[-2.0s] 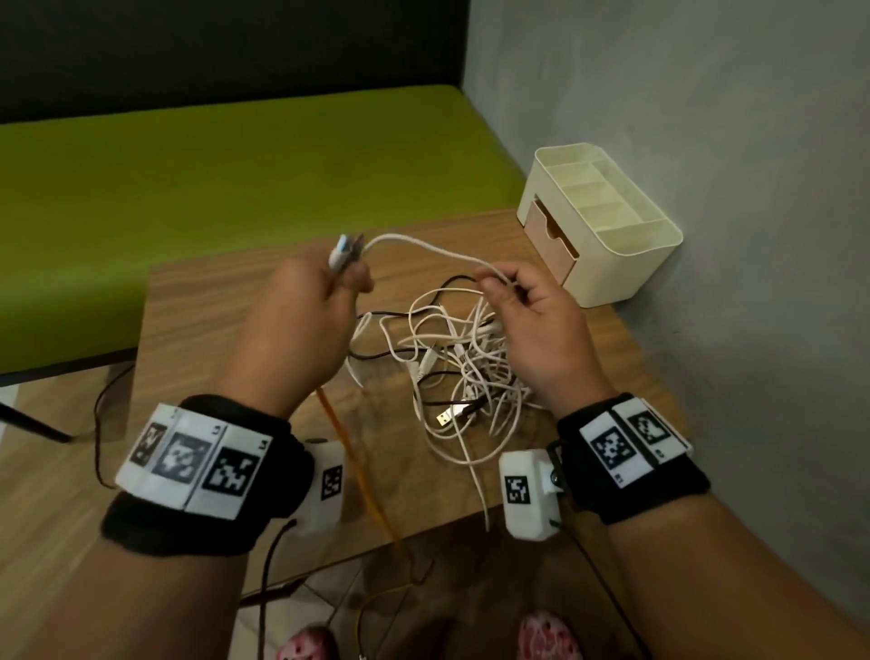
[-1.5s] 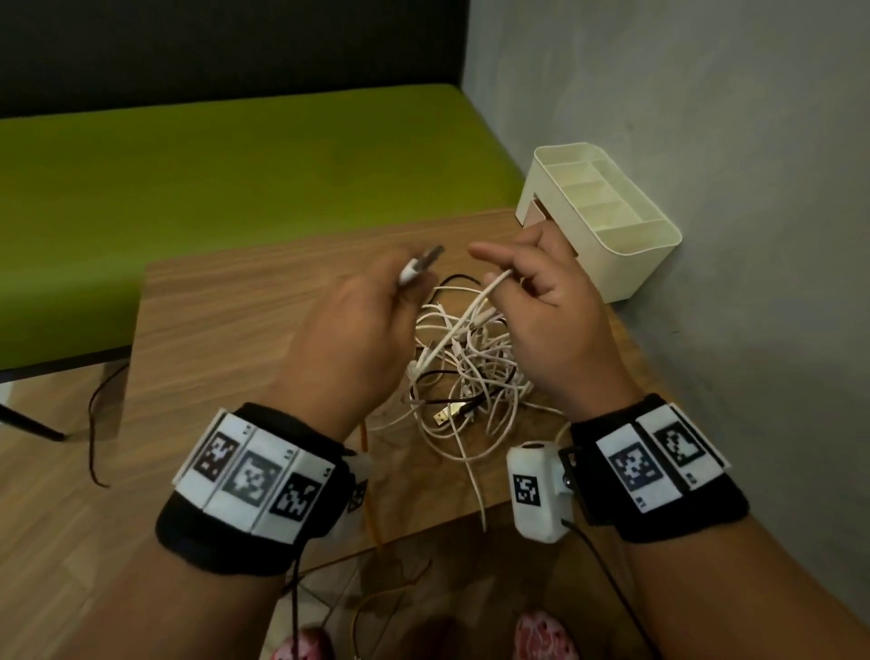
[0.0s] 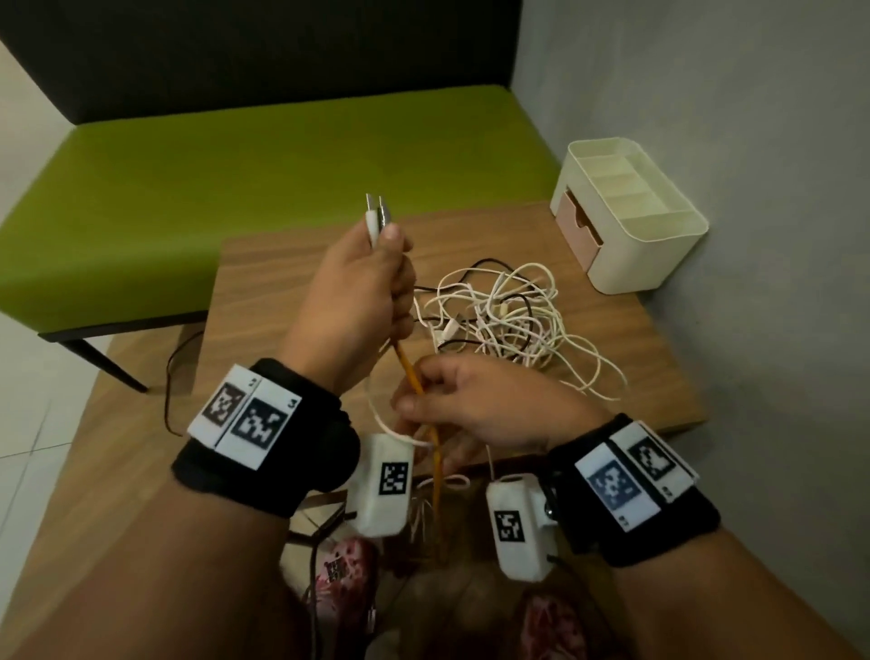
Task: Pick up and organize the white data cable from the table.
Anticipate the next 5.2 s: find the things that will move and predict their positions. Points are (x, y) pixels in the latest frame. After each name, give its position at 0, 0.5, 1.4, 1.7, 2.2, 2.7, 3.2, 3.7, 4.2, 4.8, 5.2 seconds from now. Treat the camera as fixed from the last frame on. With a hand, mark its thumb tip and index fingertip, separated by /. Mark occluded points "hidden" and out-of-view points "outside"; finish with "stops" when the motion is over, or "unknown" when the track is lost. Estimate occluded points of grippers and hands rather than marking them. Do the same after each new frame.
bunch of white and orange USB cables: (394, 340) (409, 331) (397, 317) (397, 311) (402, 315) (405, 320) (394, 326) (385, 344) (389, 332) (403, 320) (409, 311)
tangle of white and black cables: (506, 320) (510, 297) (495, 287) (495, 279) (498, 283) (501, 292) (495, 296) (496, 296) (500, 289) (486, 273) (485, 275)
left hand: (392, 224)/(410, 248) (399, 264)/(426, 290) (388, 249)/(421, 279) (387, 247)/(421, 278) (398, 249)/(427, 281) (406, 257)/(429, 280) (396, 261)/(414, 280) (386, 276)/(401, 296) (388, 264)/(404, 285) (399, 261)/(412, 278) (406, 247)/(429, 274)
right hand: (397, 403)/(398, 412) (478, 350)/(479, 338) (453, 351)/(460, 327) (474, 340)/(521, 243) (463, 355)/(466, 345) (444, 365)/(451, 355) (424, 375)/(438, 366) (442, 366)/(450, 367) (475, 323)/(484, 340) (452, 301)/(443, 304) (432, 322)/(419, 314)

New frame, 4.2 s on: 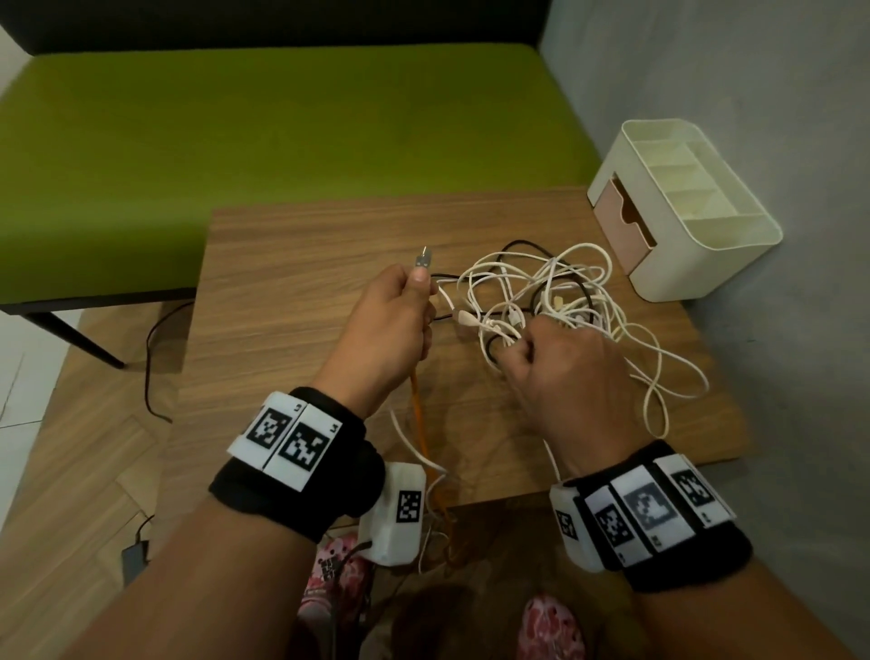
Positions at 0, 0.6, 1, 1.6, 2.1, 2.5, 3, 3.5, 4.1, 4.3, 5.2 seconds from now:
bunch of white and orange USB cables: (417, 347) (435, 334) (447, 327) (415, 324) (472, 319) (413, 329) (412, 333) (457, 331) (411, 337) (450, 342) (372, 312)
tangle of white and black cables: (557, 306) (556, 295) (557, 299) (575, 306) (590, 303) (587, 309) (575, 308) (571, 315) (564, 315) (572, 314) (544, 323)
left hand: (419, 265)/(438, 292) (434, 262)/(449, 284) (447, 248)/(471, 282) (360, 196)/(404, 239) (522, 322)/(506, 338) (455, 265)/(460, 287) (438, 254)/(446, 289) (494, 288)/(498, 331) (433, 285)/(434, 305) (481, 288)/(484, 304) (379, 229)/(407, 254)
right hand: (518, 340)/(526, 359) (501, 319)/(489, 322) (475, 344)/(459, 332) (505, 350)/(514, 365) (522, 310)/(514, 307) (524, 306)/(500, 311) (485, 351)/(480, 357) (518, 313)/(513, 327) (512, 325)/(497, 319) (503, 335)/(490, 334) (525, 311)/(510, 307)

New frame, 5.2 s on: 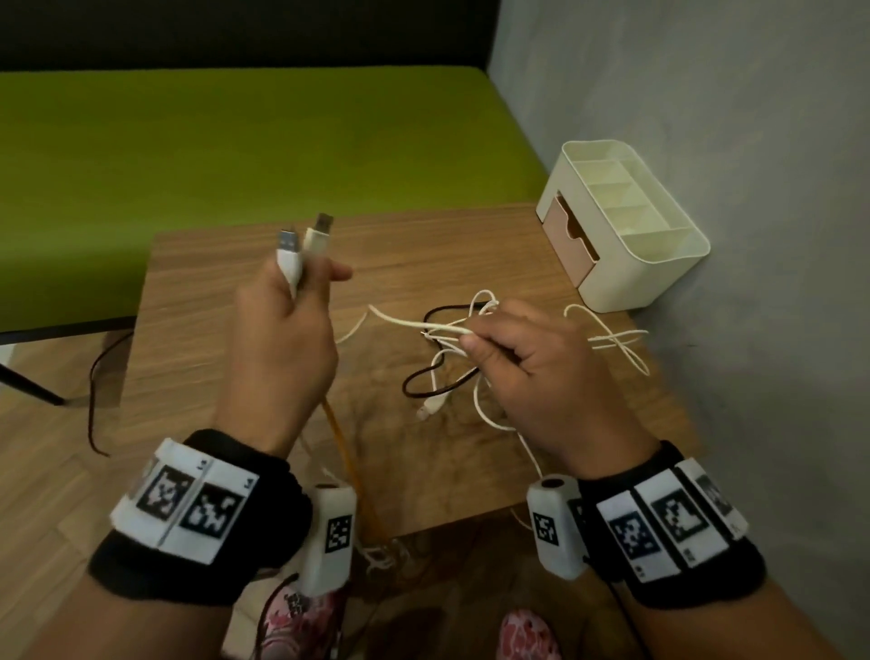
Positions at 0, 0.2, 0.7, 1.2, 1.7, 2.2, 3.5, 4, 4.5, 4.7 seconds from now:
bunch of white and orange USB cables: (315, 340) (397, 353) (344, 355) (291, 333) (335, 355) (380, 352) (416, 351) (332, 358) (315, 350) (399, 337)
tangle of white and black cables: (489, 343) (512, 333) (504, 330) (496, 336) (487, 347) (471, 371) (532, 356) (495, 363) (504, 354) (532, 347)
left hand: (318, 256)/(350, 280) (422, 303)/(444, 313) (365, 259)/(364, 314) (287, 234)/(326, 256) (354, 293)/(373, 321) (406, 306)/(410, 334) (425, 334)/(428, 350) (357, 283)/(363, 323) (318, 290)/(334, 318) (399, 305)/(410, 314)
right hand: (470, 331)/(456, 328) (455, 344)/(442, 335) (438, 364)/(430, 353) (445, 352)/(434, 356) (448, 345)/(444, 353) (433, 337)/(427, 339) (453, 337)/(448, 344) (477, 321)/(473, 329) (460, 327)/(448, 341) (439, 345)/(433, 350)

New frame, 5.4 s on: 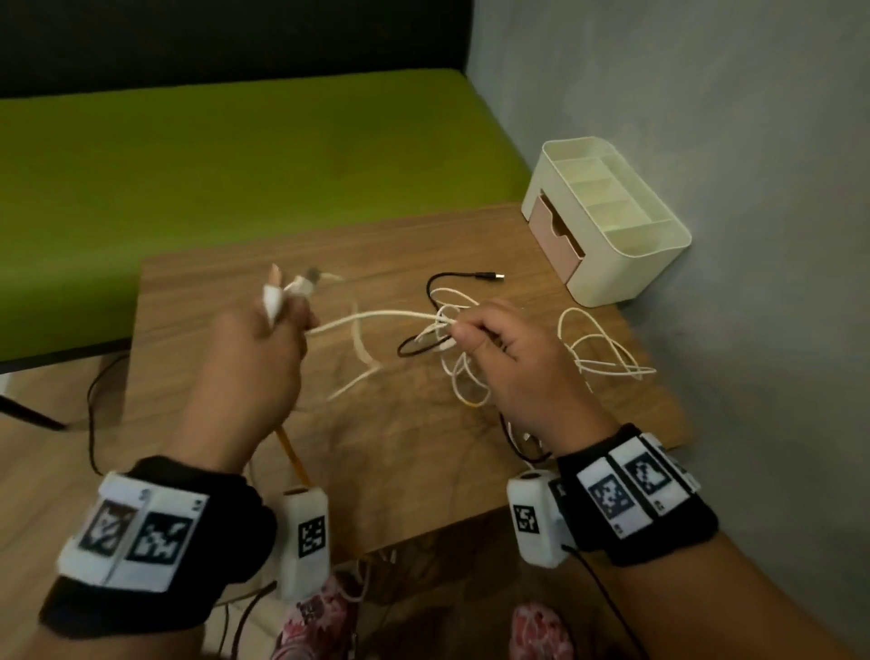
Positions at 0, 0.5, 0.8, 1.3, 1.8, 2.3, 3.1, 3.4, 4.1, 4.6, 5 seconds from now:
bunch of white and orange USB cables: (285, 354) (398, 354) (403, 353) (307, 359) (374, 359) (310, 356) (320, 366) (303, 384) (392, 430) (339, 420) (364, 432)
tangle of white and black cables: (503, 347) (522, 346) (514, 359) (508, 351) (481, 353) (457, 357) (443, 368) (468, 386) (510, 418) stops
left hand: (298, 297)/(317, 329) (402, 329)/(417, 330) (433, 318)/(436, 354) (299, 284)/(326, 303) (396, 323)/(393, 351) (318, 283)/(343, 308) (346, 300)/(358, 334) (314, 284)/(345, 320) (379, 301)/(417, 330) (334, 316)/(358, 343) (350, 309)/(372, 336)
right hand: (460, 326)/(449, 334) (445, 350)/(440, 346) (455, 330)/(453, 343) (454, 324)/(440, 324) (436, 324)/(427, 331) (450, 318)/(437, 307) (434, 341)/(428, 352) (460, 423)/(445, 395) (373, 550)/(362, 456) (394, 520)/(388, 457) (360, 509)/(358, 505)

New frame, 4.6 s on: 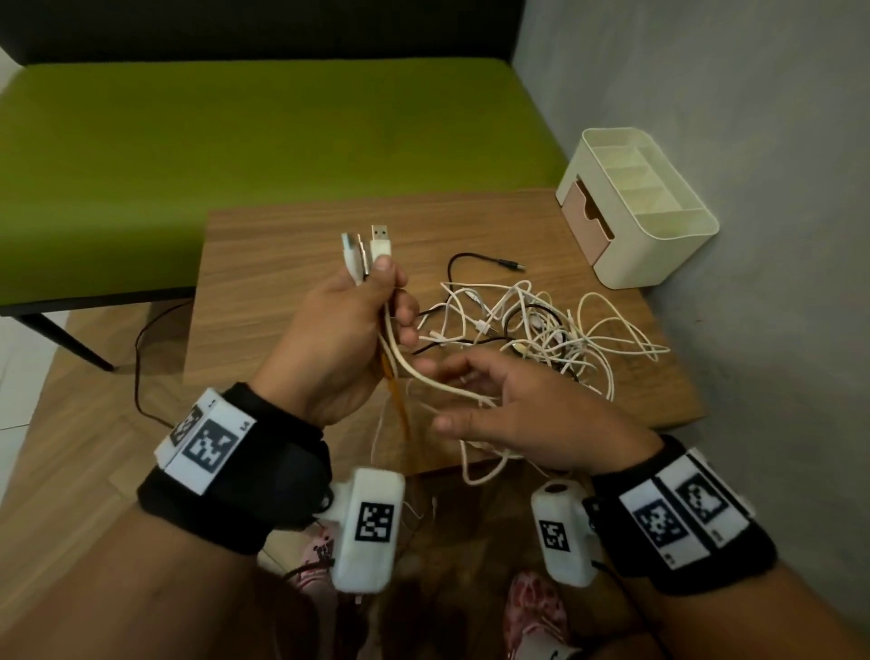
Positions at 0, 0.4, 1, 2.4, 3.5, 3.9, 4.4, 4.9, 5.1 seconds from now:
bunch of white and orange USB cables: (389, 340) (410, 351) (429, 341) (403, 336) (467, 357) (392, 337) (379, 333) stops
tangle of white and black cables: (533, 333) (533, 333) (514, 352) (531, 318) (540, 343) (511, 322) (518, 317) (511, 318) (515, 337)
left hand: (392, 252)/(410, 276) (407, 245)/(425, 267) (424, 265)/(471, 304) (397, 241)/(415, 269) (481, 318)/(495, 348) (396, 272)/(410, 302) (382, 260)/(399, 288) (382, 250)/(400, 278) (384, 251)/(402, 279)
right hand: (429, 427)/(425, 381) (401, 413)/(397, 416) (487, 315)/(483, 303) (473, 366)/(464, 370) (509, 306)/(501, 272) (446, 295)/(438, 287) (434, 337)/(436, 335) (514, 269)/(507, 289) (498, 315)/(499, 333)

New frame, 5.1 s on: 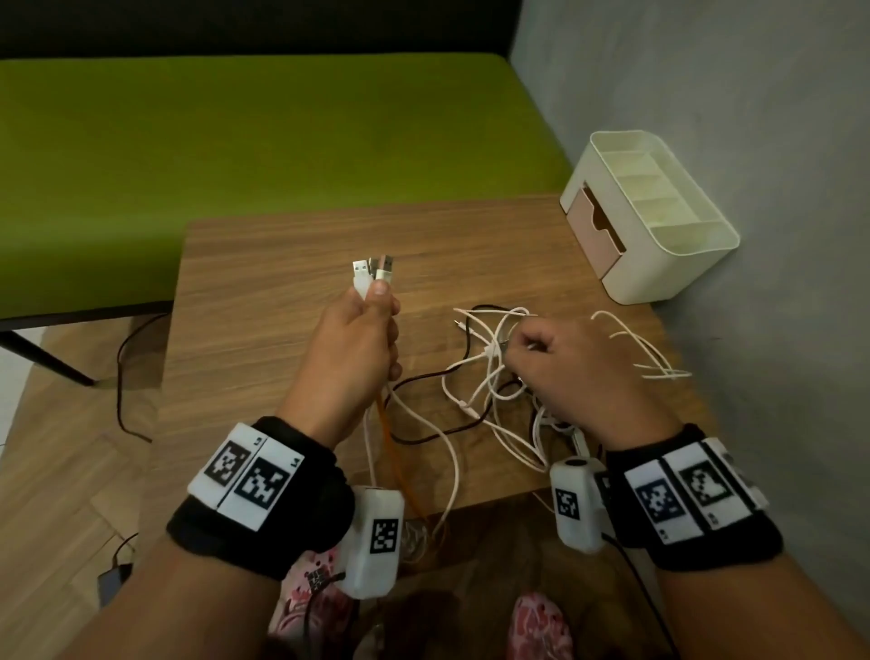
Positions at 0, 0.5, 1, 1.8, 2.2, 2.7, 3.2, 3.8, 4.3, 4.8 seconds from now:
bunch of white and orange USB cables: (381, 367) (382, 364) (369, 366) (367, 365) (366, 364) (385, 358) (414, 357) (384, 348) (417, 362) (390, 361)
tangle of white and black cables: (527, 378) (546, 363) (545, 365) (546, 360) (543, 359) (519, 374) (561, 360) (525, 381) (529, 386) (525, 389)
left hand: (379, 277)/(398, 308) (384, 278)/(401, 309) (373, 275)/(391, 308) (370, 273)/(387, 308) (367, 272)/(385, 306) (379, 265)/(399, 297) (410, 276)/(438, 303) (379, 246)/(393, 280) (466, 319)/(459, 348) (425, 332)/(417, 352)
right hand: (506, 345)/(507, 365) (431, 372)/(409, 366) (438, 404)/(405, 371) (440, 405)/(442, 398) (452, 372)/(433, 368) (470, 313)/(455, 312) (462, 361)/(435, 350) (493, 331)/(490, 342) (482, 332)/(494, 334) (493, 331)/(487, 340)

